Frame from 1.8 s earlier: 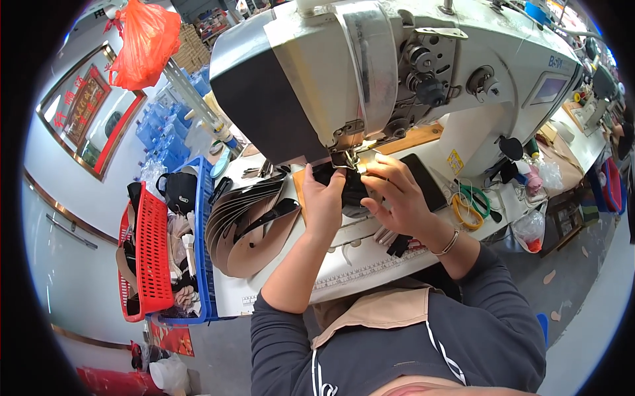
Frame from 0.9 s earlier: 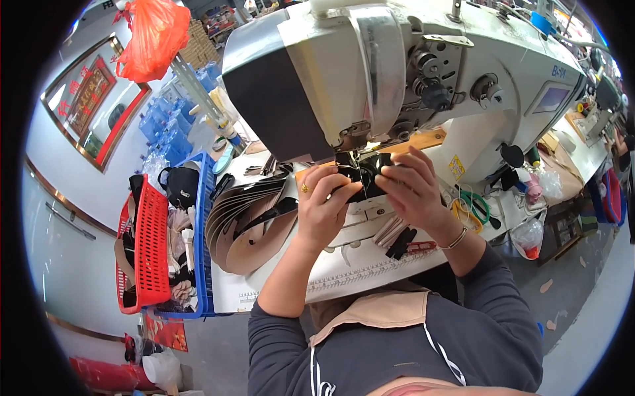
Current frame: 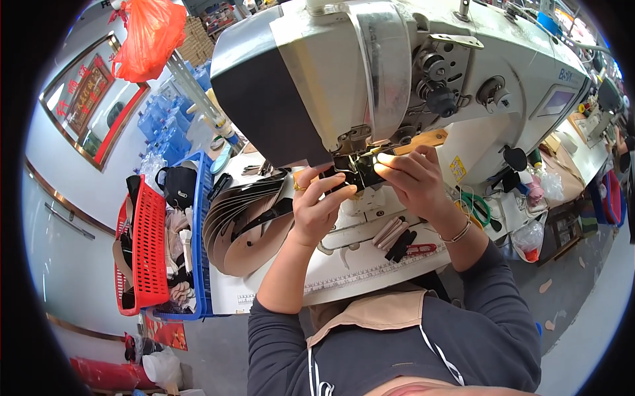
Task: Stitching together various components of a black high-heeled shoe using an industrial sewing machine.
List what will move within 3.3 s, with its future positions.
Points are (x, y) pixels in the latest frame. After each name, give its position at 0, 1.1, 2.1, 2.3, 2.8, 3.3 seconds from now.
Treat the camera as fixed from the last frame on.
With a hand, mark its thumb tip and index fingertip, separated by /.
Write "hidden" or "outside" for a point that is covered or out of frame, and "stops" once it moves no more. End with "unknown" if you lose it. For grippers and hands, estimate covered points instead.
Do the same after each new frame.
black patent shoe upper with beige lining: (357, 171) (327, 177) (279, 224) (284, 220) (289, 217) (289, 219)
red-handled thread snips: (422, 249) (416, 253) (295, 245) (310, 235) (305, 246) (307, 248)
left hand: (344, 189)/(353, 187) (324, 138)/(320, 128) (269, 237)/(267, 228) (270, 238)/(268, 230) (275, 240)/(270, 231) (276, 241)/(272, 232)
right hand: (389, 178)/(382, 171) (426, 250)/(422, 245) (318, 245)/(306, 230) (324, 242)/(315, 225) (319, 245)/(308, 250) (322, 246)/(313, 253)

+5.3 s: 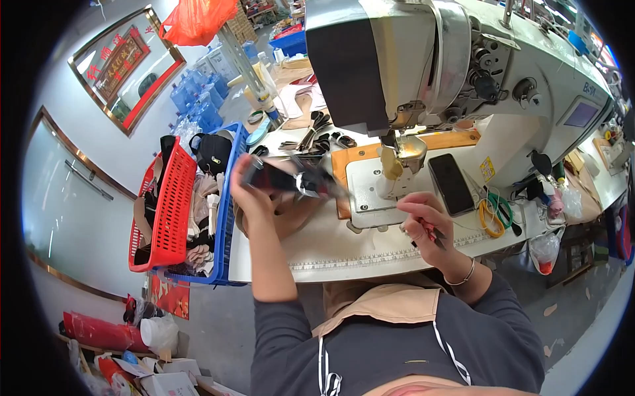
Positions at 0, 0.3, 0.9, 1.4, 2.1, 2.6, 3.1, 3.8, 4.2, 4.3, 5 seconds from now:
black patent shoe upper with beige lining: (290, 180) (286, 102) (322, 119) (331, 137) stops
red-handled thread snips: (433, 234) (432, 247) (440, 256) (512, 121) (434, 240) (445, 255) (408, 236) (406, 240) (402, 240) (403, 238) (429, 233)
small black strip with beige back: (423, 233) (423, 233) (423, 233) (423, 233) (423, 233) (417, 257) (393, 240) (392, 241) (389, 241) (389, 240) (400, 238)
left hand: (243, 169)/(249, 158) (332, 118)/(336, 122) (301, 130)/(302, 134) (323, 199)/(312, 199) (373, 258)/(371, 255) (400, 264)/(403, 258) (386, 242)/(386, 240) (388, 241)/(387, 240) (387, 243)/(385, 241) (386, 241)/(385, 240) (364, 223)/(365, 220)
right hand: (404, 224)/(396, 213) (424, 237)/(420, 231) (441, 248)/(434, 238) (476, 91)/(497, 75) (438, 237)/(431, 230) (435, 256)/(436, 252) (396, 242)/(399, 238) (396, 238)/(395, 234) (396, 241)/(396, 239) (394, 238)/(395, 236) (414, 221)/(418, 215)

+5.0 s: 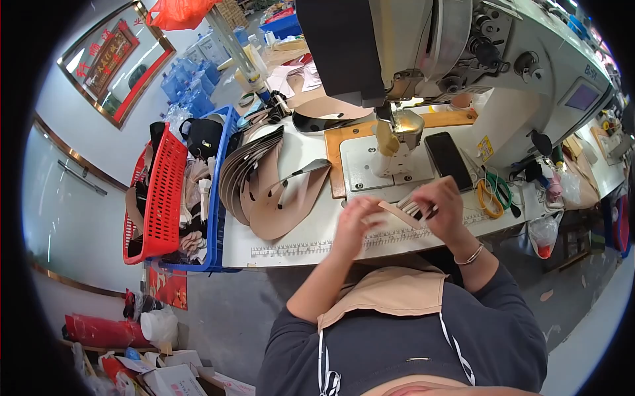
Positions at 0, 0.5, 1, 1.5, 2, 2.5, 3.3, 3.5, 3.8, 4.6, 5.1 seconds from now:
black patent shoe upper with beige lining: (283, 196) (273, 196) (283, 197) (283, 197) (283, 197) (277, 190) (332, 187) (338, 188) (340, 192) (333, 187) (342, 182)
red-handled thread snips: (429, 211) (401, 228) (399, 215) (417, 213) (431, 203) (438, 181) (417, 188) (419, 196) (416, 198) (409, 198) (389, 174)
small black strip with beige back: (399, 214) (396, 215) (395, 206) (399, 209) (405, 210) (415, 191) (390, 194) (387, 204) (382, 209) (382, 201) (381, 201)
left hand: (362, 200)/(362, 197) (319, 178)/(314, 170) (378, 212)/(379, 193) (383, 217)/(384, 211) (350, 199)/(336, 182) (319, 172)/(312, 165) (374, 209)/(371, 205) (371, 210)/(368, 204) (376, 216)/(374, 209) (360, 210)/(353, 218) (357, 206)/(350, 185)
right hand: (413, 199)/(417, 192) (405, 232)/(405, 224) (408, 219)/(405, 207) (408, 215)/(406, 201) (415, 213)/(416, 217) (418, 192)/(422, 197) (397, 195)/(403, 202) (397, 205)/(404, 211) (392, 211)/(400, 214) (384, 210)/(389, 199) (373, 190)/(361, 171)

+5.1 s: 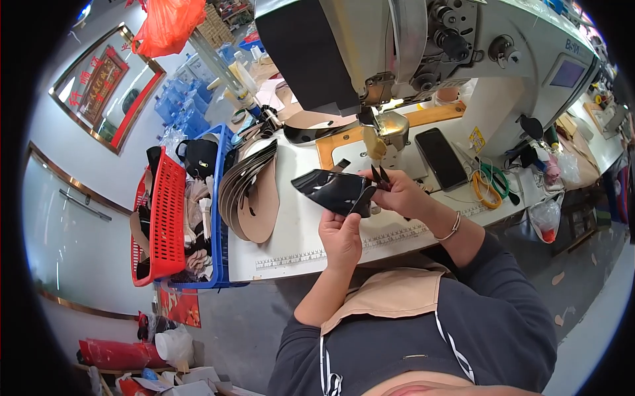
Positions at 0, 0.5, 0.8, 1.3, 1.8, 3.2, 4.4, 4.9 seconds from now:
black patent shoe upper with beige lining: (334, 191) (326, 192) (329, 189) (343, 188) (341, 198) (314, 185) (396, 145) (388, 142)
red-handled thread snips: (381, 178) (373, 272) (396, 192) (395, 174) (395, 179) (396, 260) (430, 118) (426, 118)
small black strip with beige back: (373, 206) (350, 223) (359, 199) (362, 200) (363, 208) hidden hidden hidden
left hand: (353, 213)/(345, 193) (346, 215)/(328, 196) (355, 211)/(331, 185) (355, 206)/(340, 180) (355, 212)/(344, 189) (353, 224)/(353, 216) (374, 141)/(374, 141) (370, 135)/(371, 129)
right hand: (367, 195)/(353, 178) (360, 244)/(355, 243) (362, 197)/(371, 192) (367, 179)/(380, 183) (366, 190)/(374, 193) (369, 242)/(372, 241) (408, 128)/(417, 131) (405, 126)/(419, 127)

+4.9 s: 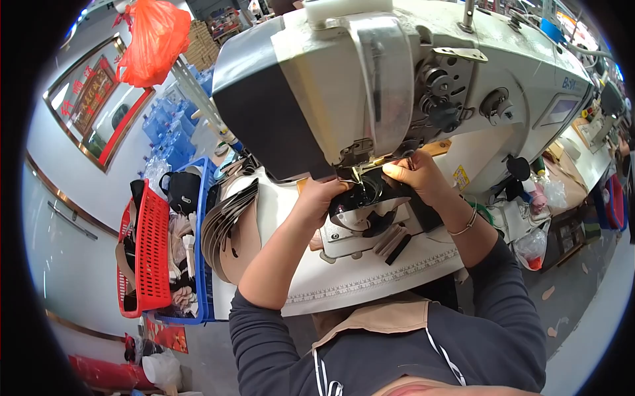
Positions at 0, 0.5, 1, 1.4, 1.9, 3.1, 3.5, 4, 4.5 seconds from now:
black patent shoe upper with beige lining: (367, 196) (374, 198) (365, 224) (366, 220) (363, 221) (374, 200) stops
red-handled thread snips: (408, 162) (411, 192) (388, 203) (381, 177) (383, 188) (405, 191) (396, 182) (398, 173) (399, 173)
left hand: (349, 183)/(351, 175) (353, 211)/(350, 196) (356, 197)/(352, 188) (355, 201)/(354, 198) (353, 198)/(345, 183) (343, 195)/(357, 193) (337, 188)/(351, 188) (343, 185)/(348, 186) (342, 186)/(345, 187)
right hand: (386, 172)/(400, 172) (393, 189)/(396, 178) (370, 192)/(368, 183) (362, 187)/(369, 187) (367, 194)/(367, 186) (404, 178)/(391, 174) (401, 171)/(386, 166) (400, 165)/(387, 160) (396, 164)/(389, 158)

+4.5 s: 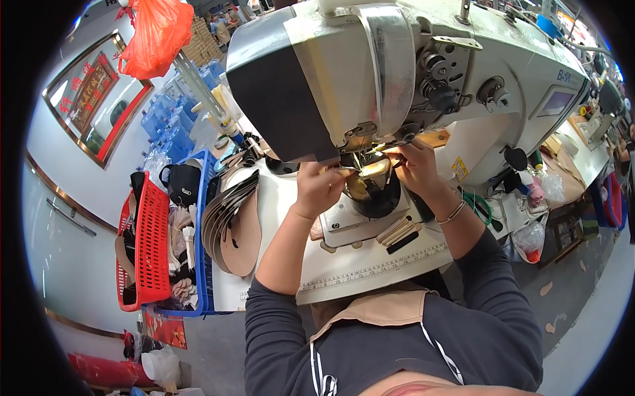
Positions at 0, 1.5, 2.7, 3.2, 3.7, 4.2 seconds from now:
black patent shoe upper with beige lining: (373, 186) (368, 176) (367, 169) (370, 161) (299, 196) (317, 229)
red-handled thread snips: (398, 162) hidden (391, 178) (411, 188) (324, 223) (280, 222)
left hand: (342, 175)/(345, 175) (357, 199)/(361, 187) (341, 178)/(349, 176) (340, 172)/(344, 170) (260, 204)/(263, 195) (274, 231)/(279, 221)
right hand: (396, 154)/(388, 148) (396, 187)/(389, 175) (396, 169)/(382, 159) (407, 184)/(408, 178) (324, 233)/(313, 211) (292, 229)/(283, 214)

